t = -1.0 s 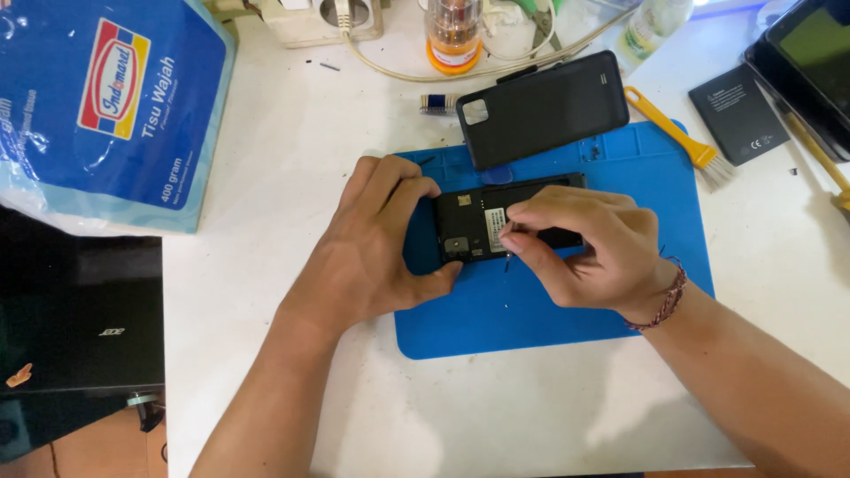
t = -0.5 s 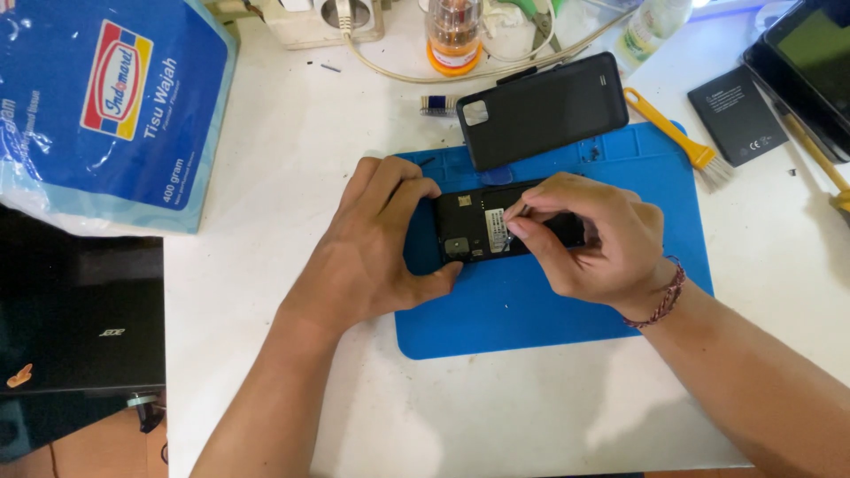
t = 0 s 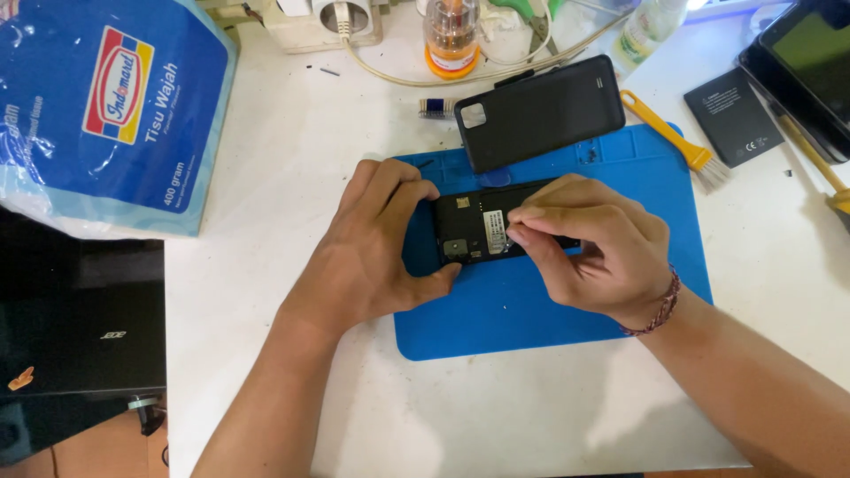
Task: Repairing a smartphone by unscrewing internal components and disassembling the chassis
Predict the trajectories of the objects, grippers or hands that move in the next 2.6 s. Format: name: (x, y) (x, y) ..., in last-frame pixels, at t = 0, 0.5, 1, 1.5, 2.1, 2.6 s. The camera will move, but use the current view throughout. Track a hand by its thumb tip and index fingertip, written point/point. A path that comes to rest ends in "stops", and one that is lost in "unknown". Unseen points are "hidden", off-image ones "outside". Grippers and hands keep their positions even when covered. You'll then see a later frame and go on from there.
small metal screwdriver bit: (510, 230) (505, 240) (501, 244) (514, 247) (495, 248) (513, 247)
right hand: (512, 229)/(529, 222) (503, 240)/(519, 240) (504, 246)/(510, 242) (522, 257)/(521, 249) (513, 255)/(497, 231) (521, 245)/(516, 230)

